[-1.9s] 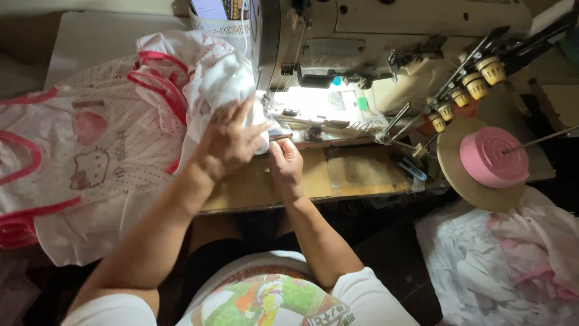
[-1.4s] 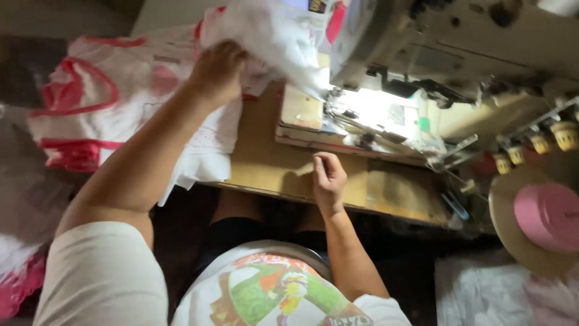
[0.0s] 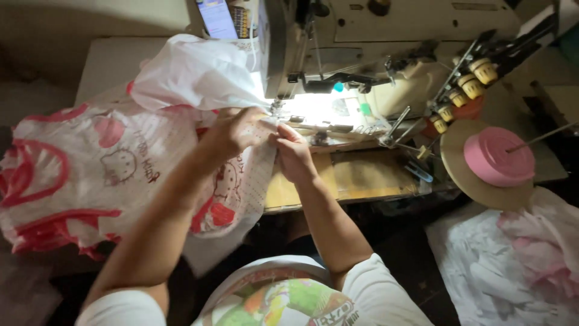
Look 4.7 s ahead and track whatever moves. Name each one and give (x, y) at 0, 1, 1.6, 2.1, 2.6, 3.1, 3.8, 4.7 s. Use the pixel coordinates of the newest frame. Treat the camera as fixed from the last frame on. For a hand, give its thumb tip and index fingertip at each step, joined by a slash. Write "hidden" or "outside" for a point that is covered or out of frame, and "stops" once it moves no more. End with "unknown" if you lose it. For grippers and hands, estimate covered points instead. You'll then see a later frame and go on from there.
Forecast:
white Hello Kitty top with pink trim: (233, 186) (223, 178) (233, 167) (253, 162) stops
left hand: (260, 136)/(265, 108) (277, 154)/(275, 131) (272, 147)/(268, 126) (256, 100)/(249, 79) (240, 212)/(250, 202) (242, 211)/(253, 204) (248, 167)/(250, 157) (251, 103)/(258, 99)
right hand: (269, 142)/(268, 121) (274, 163)/(271, 171) (281, 149)/(280, 156) (283, 152)/(282, 161) (282, 164)/(285, 159) (295, 176)/(293, 167) (286, 145)/(284, 158) (492, 121)/(513, 114)

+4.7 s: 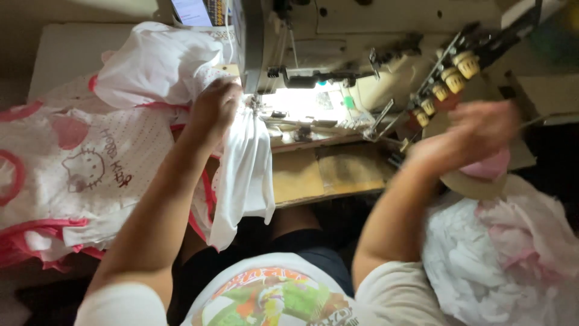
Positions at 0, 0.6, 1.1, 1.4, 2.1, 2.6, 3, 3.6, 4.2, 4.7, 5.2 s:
white Hello Kitty top with pink trim: (237, 158) (242, 154) (242, 156) (242, 156) (243, 164) (246, 158) (247, 151) (245, 169) (240, 146) (228, 115) (211, 123)
left hand: (230, 100)/(237, 95) (242, 96)/(231, 72) (245, 97)/(234, 74) (244, 96)/(234, 73) (243, 97)/(239, 82) (242, 97)/(238, 70) (246, 192)/(252, 183) (237, 218)/(249, 199) (217, 174)/(231, 161) (268, 160)/(267, 147) (235, 178)/(239, 169)
right hand: (473, 117)/(493, 110) (498, 26)/(490, 26) (500, 38)/(493, 34) (509, 31)/(505, 23) (269, 156)/(270, 152) (272, 160)/(269, 162) (285, 174)/(278, 161) (286, 166)/(278, 171) (271, 162)/(270, 167) (269, 142)/(267, 154) (273, 158)/(269, 158)

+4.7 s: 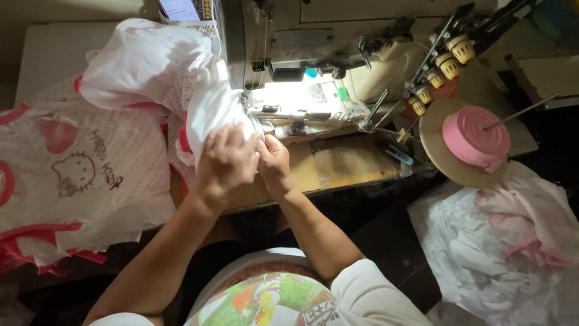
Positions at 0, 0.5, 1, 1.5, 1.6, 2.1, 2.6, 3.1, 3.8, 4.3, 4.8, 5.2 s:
white Hello Kitty top with pink trim: (210, 109) (193, 117) (161, 115) (161, 115) (161, 115) (161, 115) (161, 115) (161, 115) (161, 115) (161, 115) hidden hidden
white Hello Kitty top with pink trim: (72, 172) (72, 172) (72, 172) (67, 175) (64, 172) (197, 286) (220, 189) (222, 180) (203, 177) (208, 170) (216, 170) (245, 136)
left hand: (257, 154)/(256, 140) (225, 174)/(230, 165) (151, 191)/(150, 184) (124, 183)/(118, 183) (123, 181)/(115, 180) (103, 230)/(96, 235) (239, 132)/(241, 108) (230, 124)/(244, 124) (247, 139)/(246, 128) (239, 138)/(234, 121) (187, 156)/(195, 144) (247, 191)/(240, 176)
right hand: (259, 135)/(258, 148) (263, 151)/(260, 152) (217, 173)/(211, 168) (130, 194)/(123, 159) (126, 186)/(119, 161) (277, 240)/(267, 239) (244, 127)/(245, 132) (259, 134)/(265, 120) (255, 154)/(252, 161) (258, 140)/(254, 150) (259, 151)/(256, 160) (282, 149)/(284, 164)

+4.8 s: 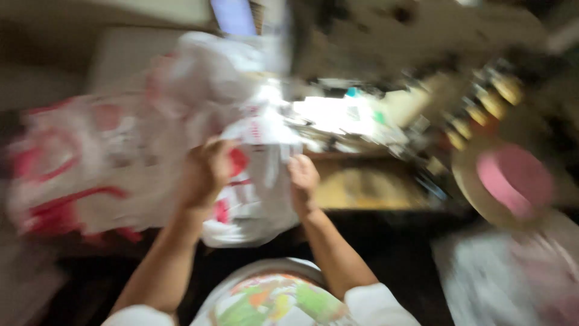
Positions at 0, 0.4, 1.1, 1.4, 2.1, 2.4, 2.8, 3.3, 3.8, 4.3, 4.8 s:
white Hello Kitty top with pink trim: (249, 172) (274, 149) (260, 168) (253, 164) (254, 159) (257, 167) (258, 166) (259, 167) (261, 166) (252, 143) (245, 119)
left hand: (229, 155)/(238, 145) (276, 196)/(272, 181) (242, 207)/(257, 196) (231, 196)/(249, 181) (220, 167)/(233, 156) (278, 113)/(281, 106) (278, 104)/(277, 94) (273, 100)/(273, 91) (272, 95)/(272, 90) (270, 127)/(272, 114) (293, 157)/(295, 146)
right hand: (294, 160)/(290, 168) (315, 161)/(315, 176) (306, 161)/(302, 167) (296, 156)/(294, 163) (300, 158)/(298, 163) (296, 159)/(295, 168) (296, 163)/(294, 172) (299, 162)/(295, 168) (298, 162)/(294, 170) (297, 158)/(294, 167) (296, 154)/(294, 167)

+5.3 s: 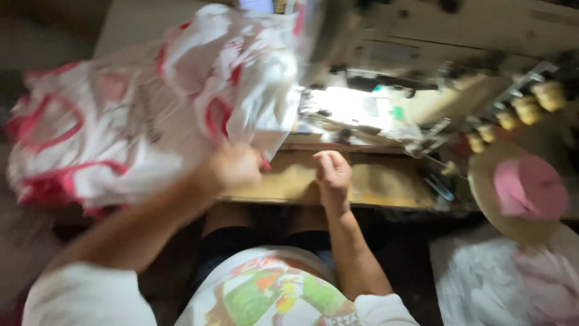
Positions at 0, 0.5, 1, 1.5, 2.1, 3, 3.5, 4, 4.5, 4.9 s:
white Hello Kitty top with pink trim: (253, 100) (230, 60) stops
white Hello Kitty top with pink trim: (122, 122) (122, 122) (118, 131) (225, 279) (255, 179) (245, 165) (241, 157) (261, 147) (257, 145) (264, 144)
left hand: (267, 167)/(269, 161) (184, 147)/(181, 142) (182, 150)/(178, 140) (128, 288)/(158, 266) (289, 123)/(295, 111) (308, 146)/(306, 122) (301, 149)/(300, 132) (279, 95)/(275, 79) (291, 143)/(293, 124) (287, 119)/(286, 96)
right hand: (318, 155)/(313, 157) (271, 167)/(267, 164) (190, 143)/(190, 130) (324, 201)/(325, 191) (303, 139)/(313, 126) (308, 147)/(299, 154) (304, 145)/(298, 151) stops

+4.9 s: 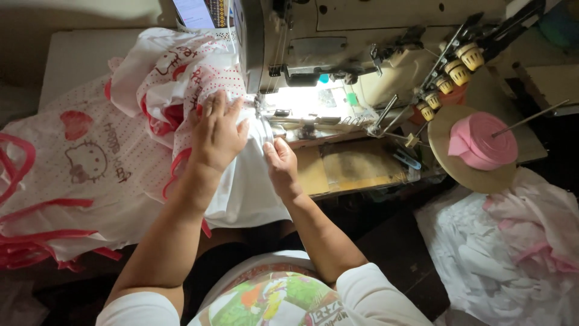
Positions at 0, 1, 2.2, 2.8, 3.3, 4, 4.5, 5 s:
white Hello Kitty top with pink trim: (231, 149) (220, 115) (188, 86) stops
white Hello Kitty top with pink trim: (83, 161) (83, 161) (83, 161) (86, 161) (210, 299) (231, 185) (230, 183) (217, 175)
left hand: (246, 121)/(241, 99) (243, 125)/(249, 122) (165, 188)/(162, 183) (144, 176)/(139, 171) (104, 193)/(98, 198) (251, 127)/(257, 117) (255, 121)/(260, 125) (273, 138)/(262, 115)
right hand: (268, 142)/(267, 153) (266, 143)/(265, 150) (221, 185)/(208, 170) (148, 176)/(147, 162) (306, 240)/(304, 243) (269, 143)/(275, 132) (267, 150)/(263, 160) (275, 148)/(268, 155)

